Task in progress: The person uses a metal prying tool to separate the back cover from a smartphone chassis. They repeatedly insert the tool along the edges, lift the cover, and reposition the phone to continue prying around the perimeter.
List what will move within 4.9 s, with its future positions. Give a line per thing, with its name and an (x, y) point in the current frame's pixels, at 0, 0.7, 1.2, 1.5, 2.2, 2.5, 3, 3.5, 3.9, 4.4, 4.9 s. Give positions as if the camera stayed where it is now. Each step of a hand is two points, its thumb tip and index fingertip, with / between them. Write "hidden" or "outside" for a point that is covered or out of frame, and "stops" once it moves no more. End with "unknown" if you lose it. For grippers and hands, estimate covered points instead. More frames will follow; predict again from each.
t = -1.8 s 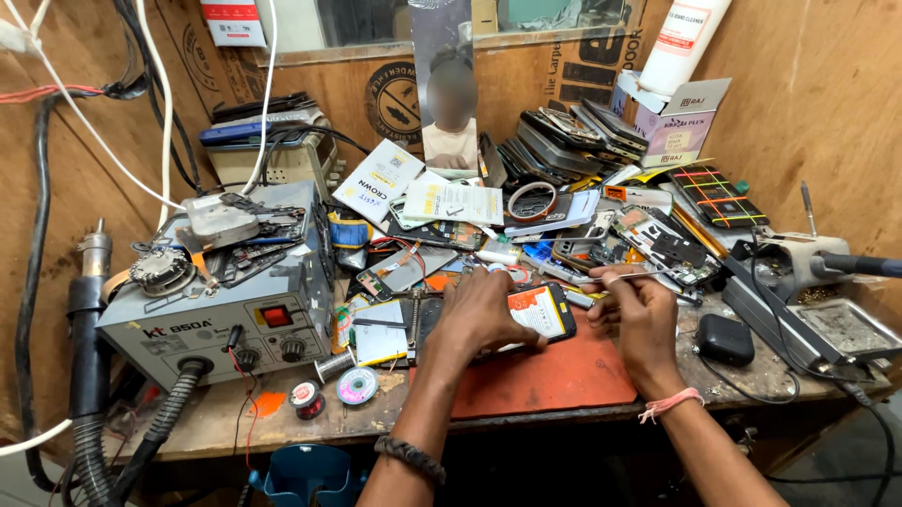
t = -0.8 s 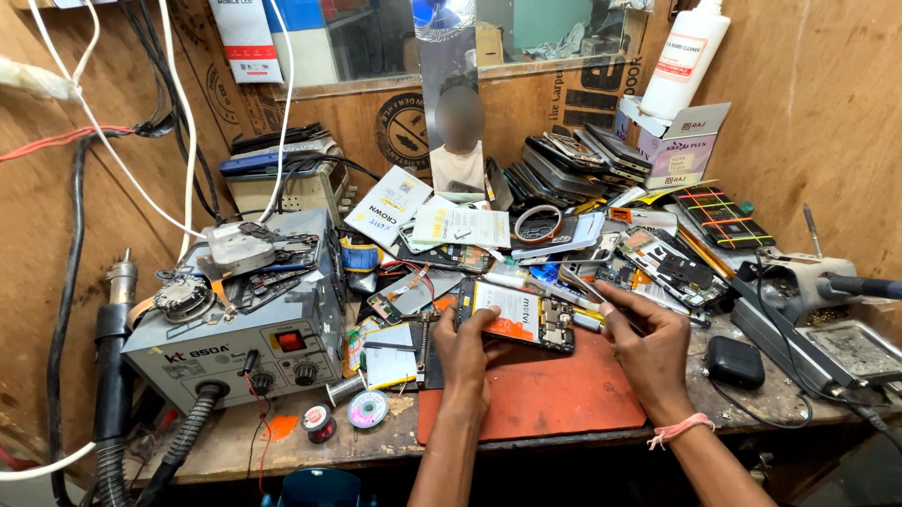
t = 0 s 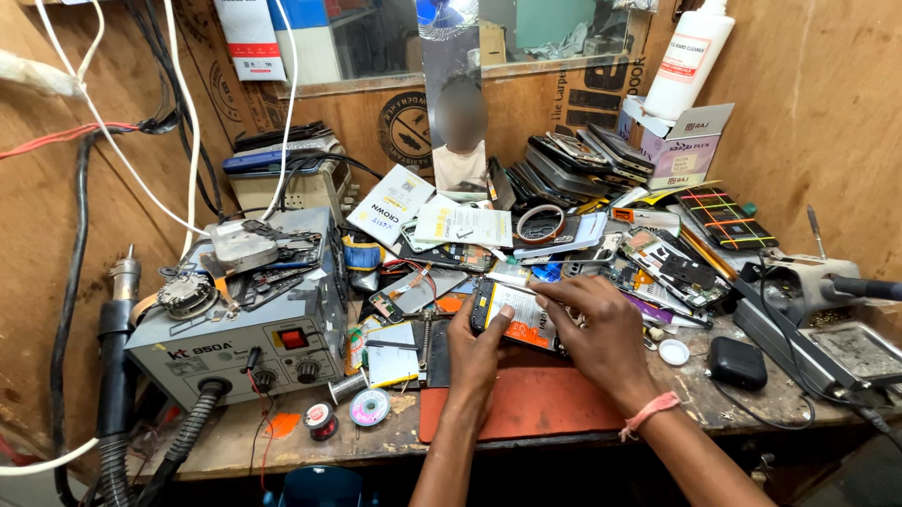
opened smartphone with white and orange battery: (521, 317) (520, 317) (521, 317) (522, 315) (526, 314) (479, 290) (469, 286) (467, 287) stops
long silver metal pry tool: (533, 290) (527, 293) (529, 300) (539, 307) (584, 294) (606, 314) (623, 349) stops
left hand: (509, 310)/(502, 297) (510, 310)/(501, 294) (512, 310)/(500, 287) (512, 312)/(488, 288) (498, 309)/(479, 294) (441, 301)/(436, 291) (427, 302)/(421, 286) stops
right hand: (539, 301)/(535, 288) (531, 306)/(524, 292) (525, 305)/(520, 295) (523, 309)/(521, 298) (583, 294)/(580, 281) (611, 322)/(611, 306) (514, 352)/(493, 333) (513, 344)/(503, 344) (479, 343)/(483, 340) (476, 345)/(485, 337) (466, 338)/(484, 337)

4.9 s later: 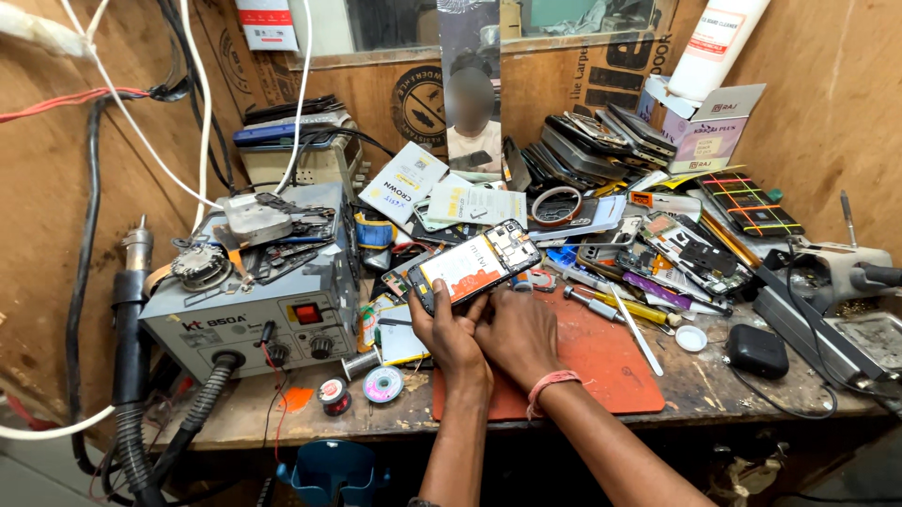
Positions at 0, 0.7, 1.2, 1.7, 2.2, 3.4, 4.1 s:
opened smartphone with white and orange battery: (474, 266) (473, 272) (469, 272) (466, 271) (472, 271) (528, 298) (522, 299)
left hand: (434, 282)/(427, 267) (433, 288)/(428, 273) (431, 289)/(422, 273) (428, 289)/(420, 275) (435, 288)/(422, 270) (525, 309)/(512, 285) (522, 299)/(516, 287)
right hand: (476, 317)/(494, 317) (486, 326)/(492, 320) (484, 318)/(493, 314) (485, 322)/(490, 321) (532, 313)/(548, 310) (519, 296)/(516, 289) (512, 296)/(513, 291)

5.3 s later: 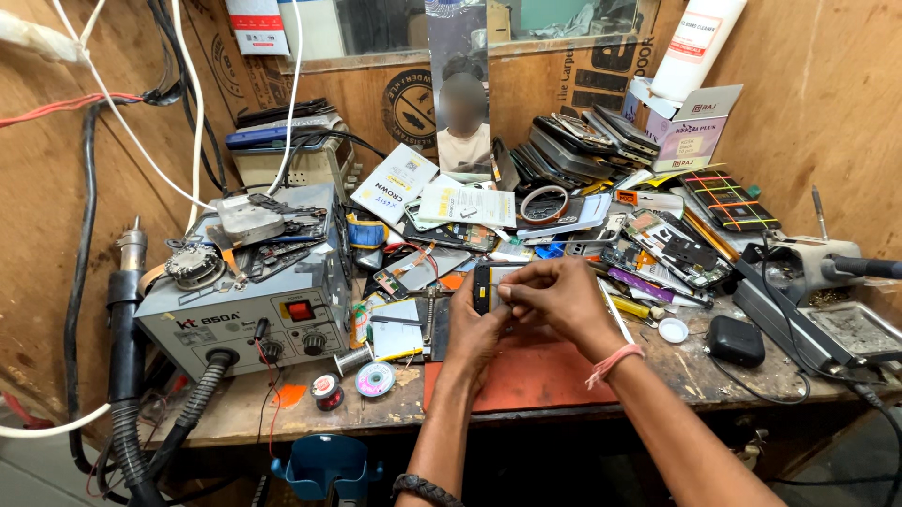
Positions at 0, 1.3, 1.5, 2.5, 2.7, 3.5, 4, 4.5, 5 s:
small thin metal blade: (498, 287) (497, 282) (497, 282) (495, 279) (497, 280) (500, 263) (499, 263) (496, 250) hidden
left hand: (517, 298)/(508, 275) (514, 296)/(507, 275) (514, 298)/(508, 272) (517, 303)/(507, 277) (516, 303)/(508, 279) (523, 301)/(511, 270) (524, 300)/(512, 266) (519, 303)/(471, 271) (523, 306)/(485, 269)
right hand: (503, 288)/(504, 287) (501, 278)/(502, 282) (500, 281)/(501, 284) (499, 278)/(501, 295) (500, 279)/(500, 292) (510, 267)/(510, 267) (505, 264)/(508, 259) (518, 293)/(497, 260) (505, 271)/(504, 267)

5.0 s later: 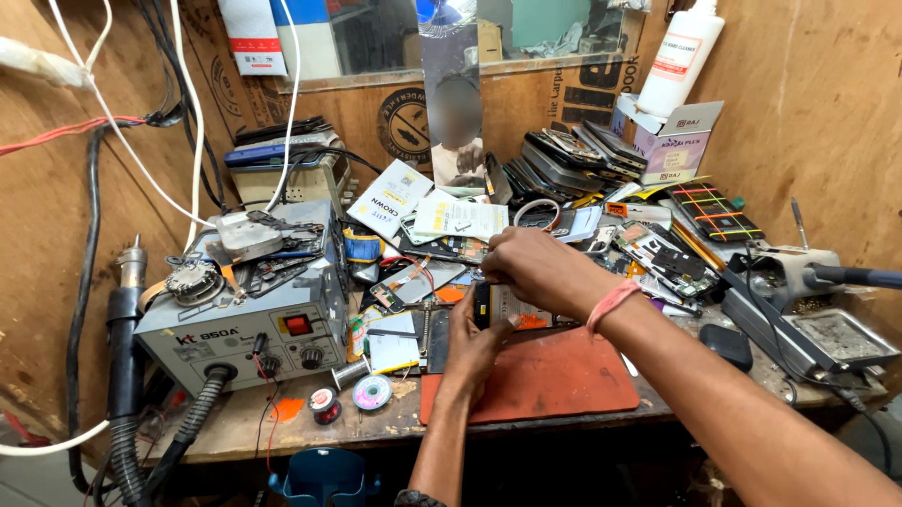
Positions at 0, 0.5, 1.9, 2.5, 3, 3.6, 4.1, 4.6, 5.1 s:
opened smartphone with white and orange battery: (521, 306) (519, 303) (522, 305) (520, 279) (544, 273) stops
left hand: (518, 316)/(481, 280) (520, 315)/(494, 278) (477, 289)/(495, 279) (481, 286)/(476, 270) (494, 289)/(501, 283) (498, 294)/(507, 285) (549, 338)/(533, 313) (550, 339)/(536, 320) (551, 341)/(540, 321)
right hand: (499, 282)/(499, 278) (495, 280)/(488, 271) (596, 274)/(596, 272) (587, 260)/(589, 260) (557, 282)/(545, 275) (562, 277)/(547, 271) stops

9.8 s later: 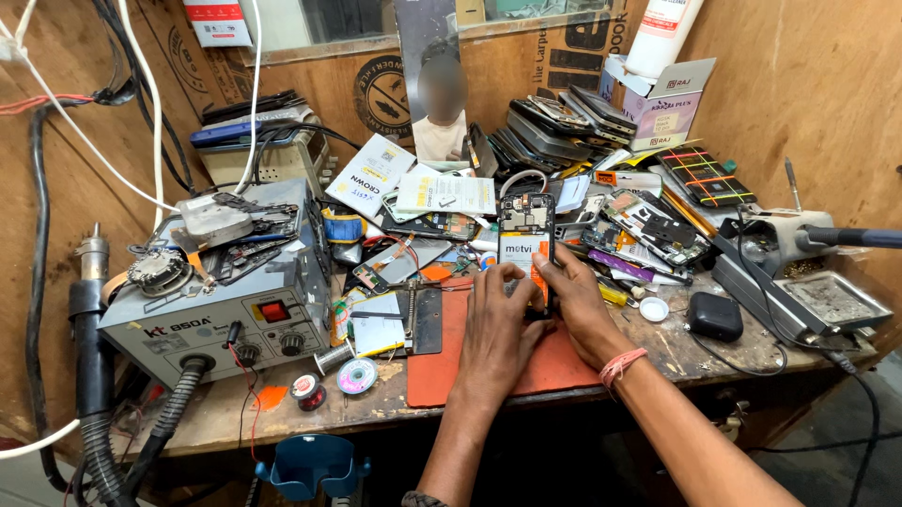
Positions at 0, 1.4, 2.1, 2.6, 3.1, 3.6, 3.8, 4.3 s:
opened smartphone with white and orange battery: (527, 256) (534, 258) (549, 253) (551, 254) (551, 255) (541, 261) (546, 261) (556, 258)
left hand: (550, 329)/(534, 301) (536, 307)/(492, 260) (506, 291)/(469, 262) (515, 290)/(479, 256) (515, 291)/(483, 256) (482, 281)/(469, 265) (500, 289)/(476, 262) (502, 295)/(483, 254)
right hand: (536, 257)/(525, 257) (545, 258)/(533, 250) (538, 271)/(542, 256) (565, 265)/(559, 257) (566, 264)/(556, 261) (553, 273)/(546, 267) (557, 271)/(554, 261) (566, 267)/(563, 257)

